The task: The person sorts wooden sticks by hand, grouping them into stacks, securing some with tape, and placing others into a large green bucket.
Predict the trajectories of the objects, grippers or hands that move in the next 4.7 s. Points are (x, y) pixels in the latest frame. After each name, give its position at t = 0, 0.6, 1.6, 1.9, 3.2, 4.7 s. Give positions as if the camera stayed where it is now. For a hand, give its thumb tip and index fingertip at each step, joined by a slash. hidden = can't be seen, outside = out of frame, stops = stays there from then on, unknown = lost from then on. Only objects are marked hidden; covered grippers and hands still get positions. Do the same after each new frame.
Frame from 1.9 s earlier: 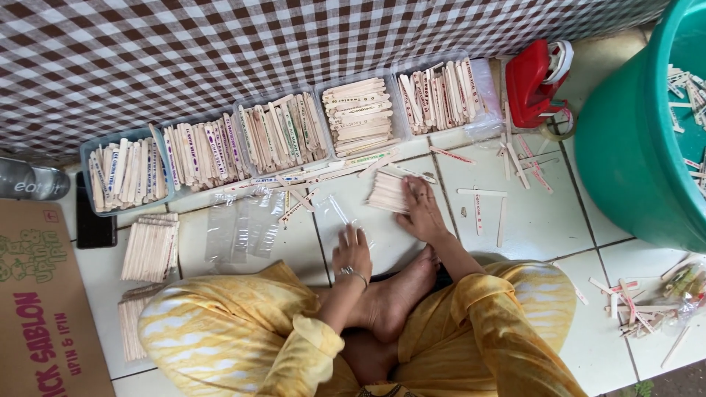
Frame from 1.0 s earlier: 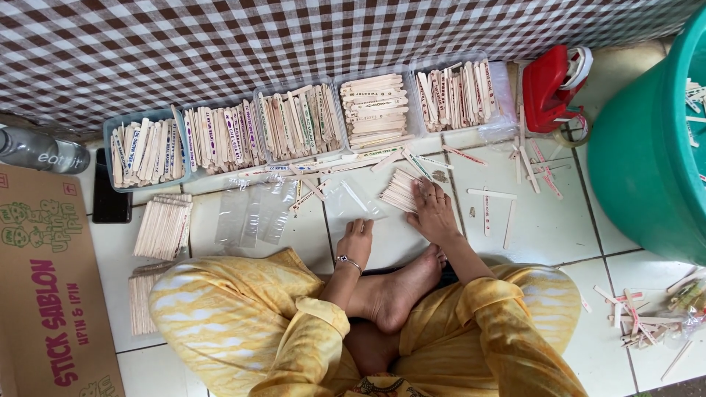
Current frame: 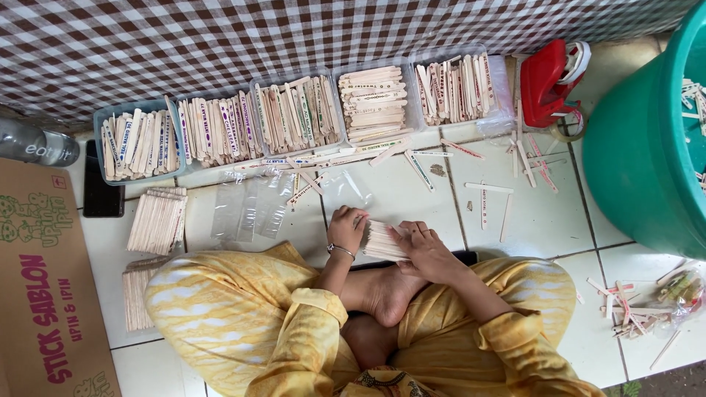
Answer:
stack of wooden sticks: (385, 241) (388, 221) (381, 206) (356, 212) (366, 213) (364, 210)
small clear plastic bag: (347, 193) (348, 196) (350, 205) (354, 213) (370, 212) (365, 209)
left hand: (364, 218)/(364, 216) (359, 223)/(362, 221) (363, 239)/(371, 201) (382, 230)/(386, 201) (379, 214)/(378, 191) (358, 188)/(368, 182)
right hand: (400, 266)/(388, 229) (395, 243)/(393, 212) (388, 228)/(392, 192) (383, 219)/(384, 202) (404, 208)/(400, 203) (391, 195)/(390, 175)

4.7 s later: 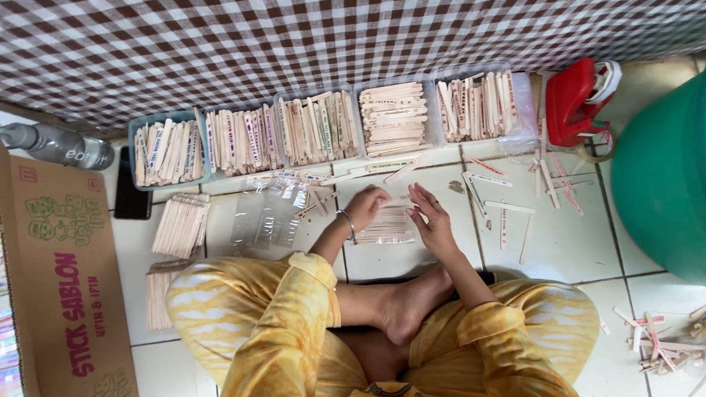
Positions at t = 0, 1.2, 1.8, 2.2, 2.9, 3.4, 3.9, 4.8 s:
stack of wooden sticks: (385, 225) (385, 225) (385, 225) (385, 225) (385, 225) (385, 225) (385, 225) (374, 215)
wooden stick with purple print: hidden (306, 177) (306, 177) (306, 177) (343, 193) (374, 206) (401, 206) (427, 209)
left hand: (377, 201)/(387, 195) (316, 201)/(304, 195) (320, 199)/(310, 196) (314, 198)/(299, 185) (317, 182)/(318, 172) (369, 194)/(369, 191) (384, 195)/(386, 188) (392, 232)/(386, 199)
right hand: (410, 211)/(410, 191) (419, 211)/(421, 198) (415, 211)/(415, 201) (418, 212)/(417, 202) (420, 210)/(417, 201) (397, 222)/(389, 214) (420, 219)/(418, 212) (418, 228)/(414, 224)

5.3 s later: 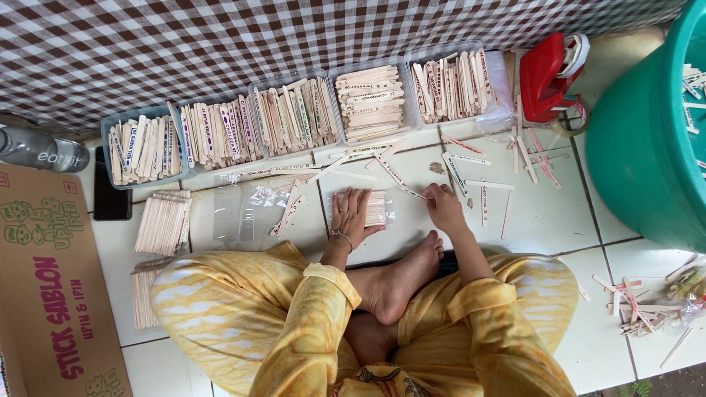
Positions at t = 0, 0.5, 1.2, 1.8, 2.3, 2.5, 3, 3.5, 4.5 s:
wooden stick with purple print: (415, 194) (390, 200) (387, 197) hidden hidden hidden hidden hidden hidden
pale printed wooden stick: (490, 184) (490, 184) (490, 184) (490, 184) (490, 184) (490, 184) (490, 184) (490, 184) (396, 211)
left hand: (384, 228)/(369, 190) (387, 240)/(381, 199) (390, 223)/(388, 196) (373, 213)/(366, 196) (375, 209)/(371, 186) (371, 207)/(374, 186) (374, 205)/(376, 186) (376, 207)/(379, 188) (379, 210)/(377, 187)
right hand: (428, 202)/(424, 196) (406, 202)/(407, 198) (395, 206)/(400, 187) (395, 213)/(391, 195) (391, 209)/(396, 185) (392, 205)/(397, 181) (394, 202)/(396, 181) (449, 184)/(449, 176) (401, 211)/(399, 208)

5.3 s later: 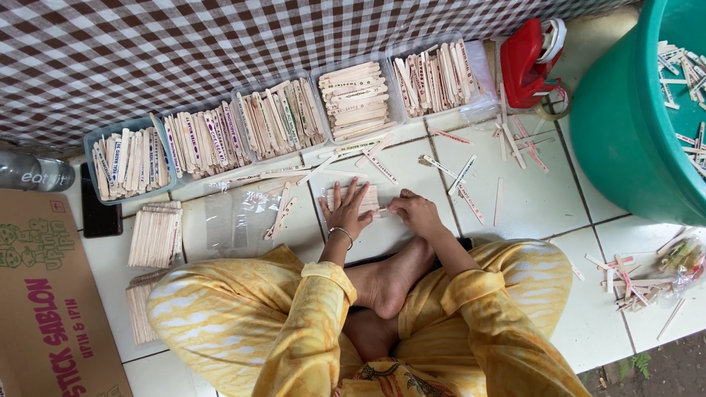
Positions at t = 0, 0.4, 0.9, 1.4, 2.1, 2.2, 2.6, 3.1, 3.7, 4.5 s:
stack of wooden sticks: (352, 201) (352, 202) (351, 201) (349, 202) (348, 206) (350, 202) (352, 213) (373, 217) (378, 217) (400, 262)
small clear plastic bag: (354, 201) (354, 202) (353, 201) (351, 202) (351, 206) (353, 202) (354, 213) (376, 215) (380, 214) (402, 260)
wooden stick with dark print: (441, 169) (441, 169) (441, 169) (441, 169) (441, 169) (441, 169) (428, 181) (417, 196) (457, 179) (493, 252)
left hand: (371, 215)/(366, 184) (371, 216)/(367, 185) (371, 213)/(366, 184) (366, 207)/(364, 185) (368, 206)/(364, 185) (367, 207)/(363, 185) (370, 229)/(353, 188) (389, 236)/(366, 192) (392, 237)/(369, 189) (410, 285)/(399, 229)
right hand: (394, 211)/(393, 212) (394, 210)/(391, 211) (393, 206)/(390, 210) (415, 204)/(416, 197) (391, 203)/(389, 193) (419, 184)/(419, 179) (433, 187)/(430, 181) (383, 202)/(384, 198) (421, 176)/(421, 176) (446, 230)/(446, 227)

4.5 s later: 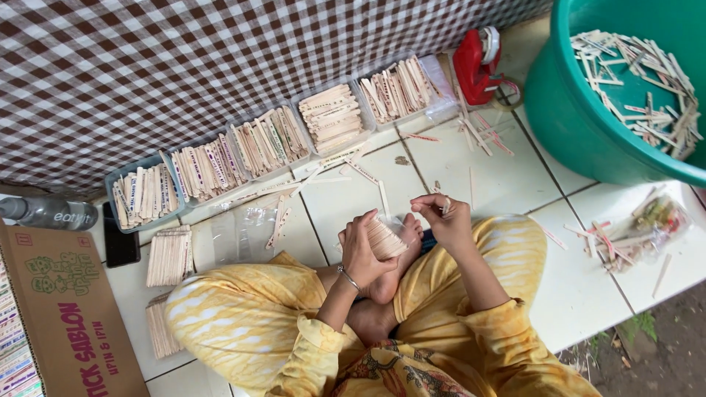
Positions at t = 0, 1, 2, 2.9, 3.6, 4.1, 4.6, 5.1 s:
stack of wooden sticks: (382, 239) (392, 256) (325, 206) (332, 207) (339, 207) stops
small clear plastic bag: (383, 237) (393, 256) (327, 207) (334, 207) (340, 206) stops
wooden stick with dark print: (446, 206) (437, 270) (392, 208) (384, 214) (366, 193) (364, 199) (363, 206) (358, 206)
left hand: (394, 261)/(375, 209) (403, 268)/(383, 234) (343, 222)/(346, 220) (345, 210)/(332, 194) (351, 210)/(341, 190) (351, 207)/(343, 189) (352, 213)/(348, 191) (354, 215)/(348, 192)
right hand: (415, 203)/(413, 200) (407, 266)/(408, 255) (382, 193)/(375, 196) (377, 194)/(370, 197) (365, 202)/(362, 180) (365, 198)/(357, 184) (371, 210)/(366, 207) (368, 209)/(366, 208)

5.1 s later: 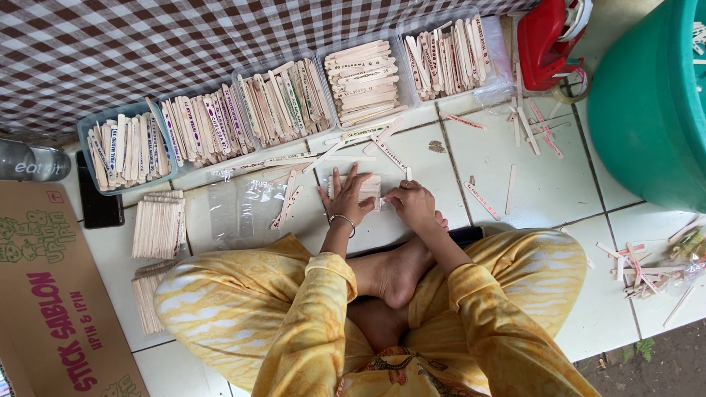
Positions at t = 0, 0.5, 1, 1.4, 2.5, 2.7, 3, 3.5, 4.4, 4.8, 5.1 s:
stack of wooden sticks: (355, 193) (361, 196) (422, 201) (434, 190) (435, 198) (437, 197) (438, 197) (443, 198) (443, 198) (442, 198) (435, 197)
small clear plastic bag: (357, 193) (363, 196) (422, 201) (434, 190) (436, 198) (438, 198) (439, 198) (444, 198) (444, 199) (443, 199) (436, 197)
left hand: (372, 204)/(370, 177) (376, 217)/(356, 179) (411, 196)/(411, 198) (417, 187)/(405, 180) (431, 193)/(430, 190) (432, 198)/(433, 189) (437, 201)/(436, 193) (441, 202)/(438, 194) (441, 202)/(439, 194) (439, 202)/(441, 194) (428, 201)/(430, 193)
right hand: (390, 200)/(388, 198) (403, 195)/(408, 182) (440, 198)/(439, 191) (449, 189)/(457, 176) (494, 162)/(493, 151) (574, 73)/(581, 68) (566, 47)/(562, 50) (569, 63)/(570, 69) (565, 71)/(567, 75) (556, 76)/(558, 80) (540, 95)/(547, 91)

